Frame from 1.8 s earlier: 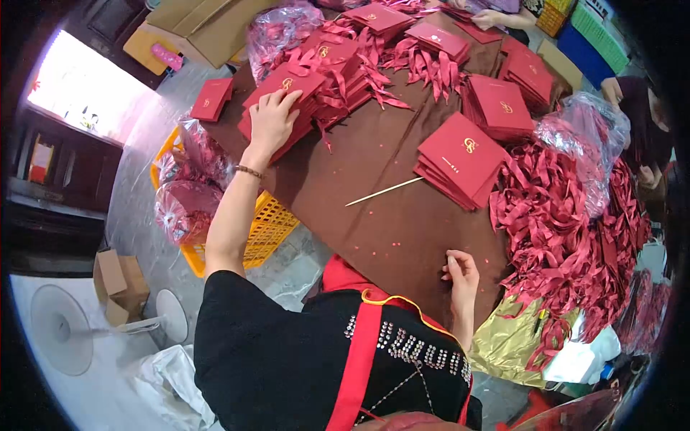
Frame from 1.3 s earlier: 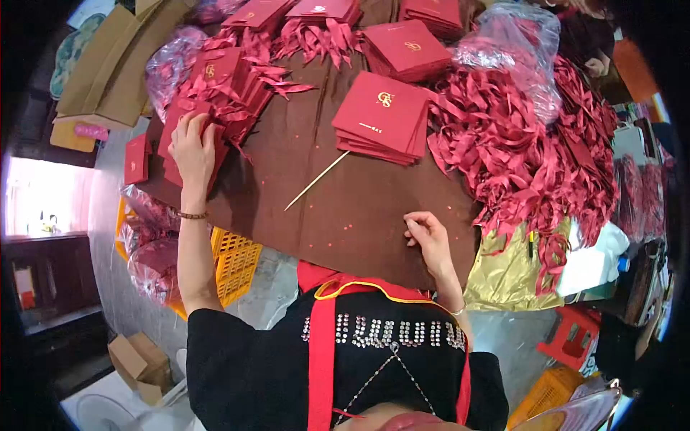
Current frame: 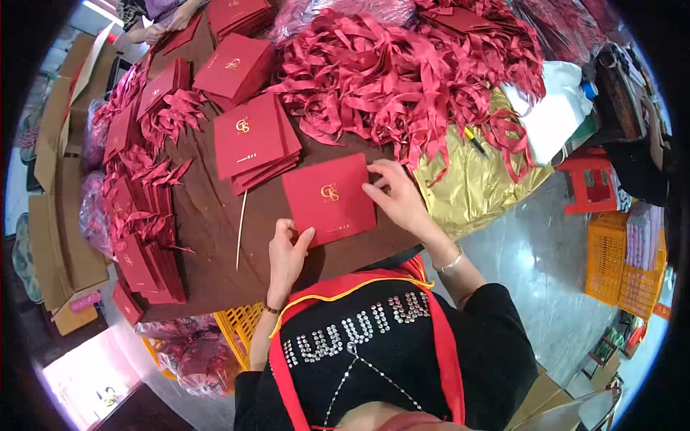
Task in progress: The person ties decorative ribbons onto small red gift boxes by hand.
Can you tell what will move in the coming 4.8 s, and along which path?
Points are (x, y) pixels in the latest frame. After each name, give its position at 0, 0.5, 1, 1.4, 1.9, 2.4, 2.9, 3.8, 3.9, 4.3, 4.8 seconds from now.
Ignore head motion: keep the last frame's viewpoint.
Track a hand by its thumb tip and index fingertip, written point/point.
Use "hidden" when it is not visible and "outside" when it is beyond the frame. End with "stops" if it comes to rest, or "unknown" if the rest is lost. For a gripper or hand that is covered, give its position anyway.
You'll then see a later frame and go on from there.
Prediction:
red paper gift bag with gold logo: (329, 199) (339, 199) (340, 205) (340, 205) (340, 205) (340, 205) (335, 231) stops
red satin ribbon: hidden (393, 111) (356, 140) (343, 146) (302, 198) (231, 245) (279, 203) (284, 190) stops
left hand: (309, 230)/(297, 229) (318, 214)/(311, 212) (319, 169)/(326, 144) (336, 152)/(343, 126) (243, 165)/(251, 153) (188, 229)/(198, 219) (315, 231)/(311, 227) (311, 219)/(307, 221) (311, 219)/(308, 221) (315, 218)/(310, 220) (316, 214)/(311, 215)
right hand: (367, 188)/(369, 169) (384, 109)/(394, 108) (339, 168)/(346, 162) (354, 131)/(354, 128) (367, 107)/(362, 93) (315, 173)/(314, 159) (322, 207)/(322, 189) (330, 211)/(322, 207) stops

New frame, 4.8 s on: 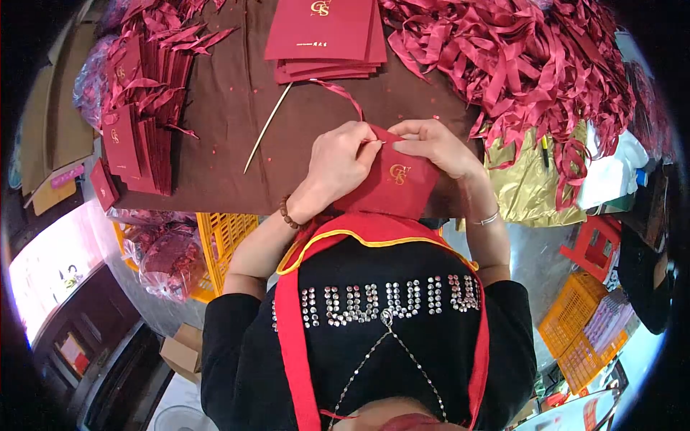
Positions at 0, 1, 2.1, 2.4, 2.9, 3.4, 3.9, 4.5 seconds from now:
red paper gift bag with gold logo: (390, 175) (392, 176) (380, 182) (376, 184) (378, 181) (377, 182) (377, 180) (383, 174)
red satin ribbon: (350, 99) (351, 100) (353, 166) (352, 170) (354, 165) (361, 136) (356, 148) (322, 150)
left hand: (376, 143)/(368, 142) (377, 142)/(369, 141) (366, 126)/(366, 131) (365, 150)/(363, 149) (364, 147)/(372, 149) (374, 97)/(373, 107) (370, 108)/(375, 88) (250, 179)/(271, 162)
right hand: (395, 147)/(382, 140) (395, 146)/(382, 138) (385, 156)/(386, 142) (380, 163)/(379, 150) (382, 160)/(369, 149) (378, 162)/(366, 151) (383, 155)/(373, 143) (386, 140)/(381, 130)

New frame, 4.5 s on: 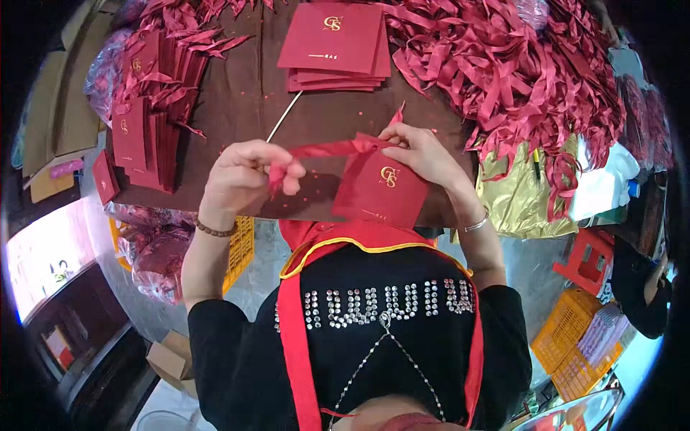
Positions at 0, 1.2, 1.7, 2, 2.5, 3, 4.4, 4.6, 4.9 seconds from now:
red paper gift bag with gold logo: (383, 182) (384, 184) (387, 183) (388, 183) (388, 183) (390, 183) (382, 196) stops
red satin ribbon: (332, 149) (391, 129) (388, 133) (391, 133) (390, 135) (390, 136) (371, 183) (368, 191) (368, 188)
left hand: (263, 170)/(284, 157) (392, 146)/(389, 144) (403, 163)/(399, 161) (408, 165)/(398, 163) (408, 165)/(399, 166) (406, 174)/(402, 173) (406, 156)/(397, 155) (405, 171)/(396, 170) (403, 165)/(396, 165)
right hand: (387, 150)/(382, 140) (423, 169)/(421, 159) (420, 162)/(418, 162) (421, 164)/(418, 163) (421, 165)/(417, 163) (423, 171)/(422, 168) (418, 185)/(421, 171) stops

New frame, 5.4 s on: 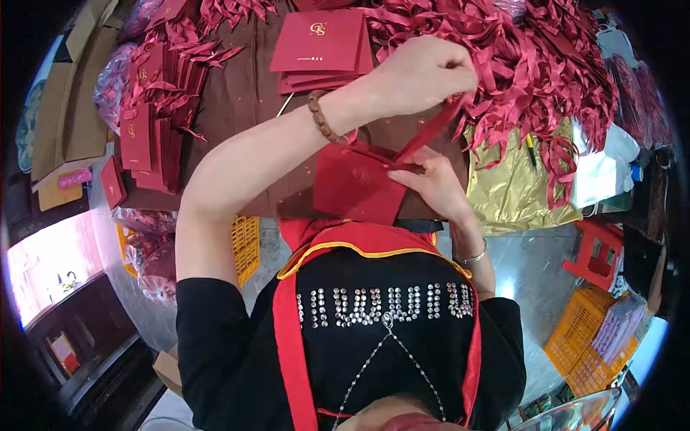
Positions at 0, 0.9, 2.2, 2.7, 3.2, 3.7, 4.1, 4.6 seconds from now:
red paper gift bag with gold logo: (361, 184) (357, 144) (365, 178) (355, 172) (349, 132) (397, 146) (377, 164) (377, 162)
red satin ribbon: (418, 142) (386, 116) (373, 155) (359, 146) (364, 94) (394, 102) (420, 110) (420, 110)
left hand: (470, 81)/(465, 88) (330, 117)/(347, 115) (329, 114)/(327, 111) (324, 95)/(329, 102) (330, 145)/(332, 122) (355, 136)/(354, 105) (339, 167)/(339, 139) (457, 109)/(464, 103)
right hand: (394, 176)/(397, 169) (408, 139)/(410, 133) (401, 163)/(400, 160) (395, 171)/(397, 170) (419, 131)/(429, 109) (425, 149)/(411, 134) (437, 161)/(444, 140) (428, 161)/(422, 152)

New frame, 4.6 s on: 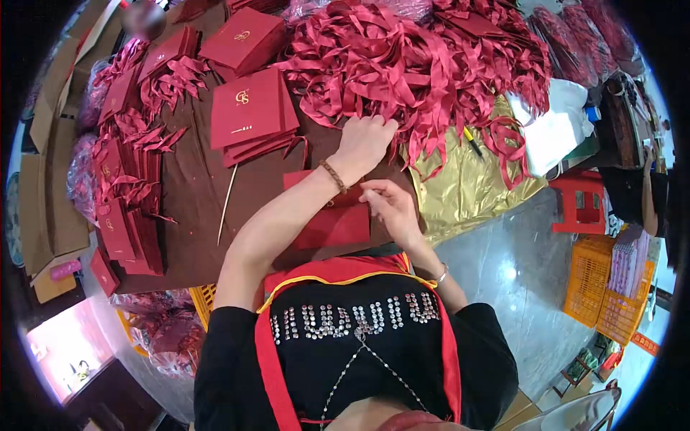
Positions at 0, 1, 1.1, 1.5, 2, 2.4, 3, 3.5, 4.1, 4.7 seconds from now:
red satin ribbon: (302, 149) (302, 149) (302, 149) (302, 149) (287, 163) stops
red satin ribbon: (392, 131) (236, 212) (241, 225) (241, 216) (241, 217) (238, 216) (242, 221) stops
left hand: (383, 133)/(388, 125) (285, 220)/(285, 203) (298, 225)/(305, 212) (271, 205)/(278, 200) (285, 209)/(288, 204) (286, 207)/(284, 200) (292, 200)/(289, 199) stops
right hand: (367, 193)/(361, 186) (304, 218)/(296, 225) (302, 228)/(292, 237) (315, 178)/(310, 169) (311, 194)/(314, 185) (311, 191)/(310, 188) (312, 192)/(308, 190) stops

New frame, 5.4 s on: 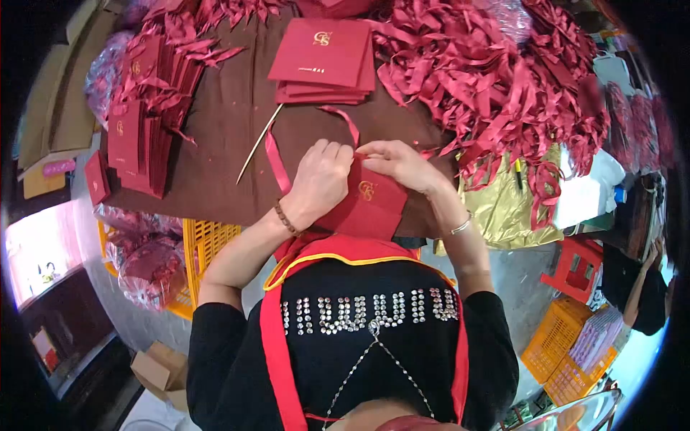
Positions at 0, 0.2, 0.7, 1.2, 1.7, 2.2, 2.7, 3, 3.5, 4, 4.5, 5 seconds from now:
red paper gift bag with gold logo: (363, 197) (369, 207) (373, 206) (368, 219) (361, 219) (349, 210) (336, 206) (333, 206) (337, 203) (350, 193) (361, 201) (370, 203)
red satin ribbon: (350, 124) (353, 123) (363, 132) hidden hidden hidden hidden hidden (313, 151) (329, 133) (327, 133) (338, 131)
red satin ribbon: (277, 164) (278, 164) (283, 159) (306, 199) (307, 207) (307, 204) (301, 209) (300, 204) (309, 194) (325, 173) (319, 172) (294, 167)
left hand: (340, 167)/(344, 162) (343, 171)/(355, 156) (362, 165)/(356, 161) (338, 163)/(343, 167) (320, 180)/(332, 181) (318, 178)/(325, 179) (330, 175)/(336, 176) (334, 148)/(330, 156) (325, 122)/(328, 124) (312, 180)/(313, 142) (293, 185)/(297, 179) (239, 182)/(241, 178)
right hand: (365, 165)/(354, 157) (364, 167)/(356, 158) (369, 167)/(358, 155) (354, 180)/(342, 167) (339, 191)/(335, 182) (335, 193)/(324, 184) (341, 187)/(330, 174) (339, 191)/(325, 179) (342, 183)/(329, 169) (358, 165)/(351, 146) (359, 168)/(350, 150) (372, 172)/(359, 150)

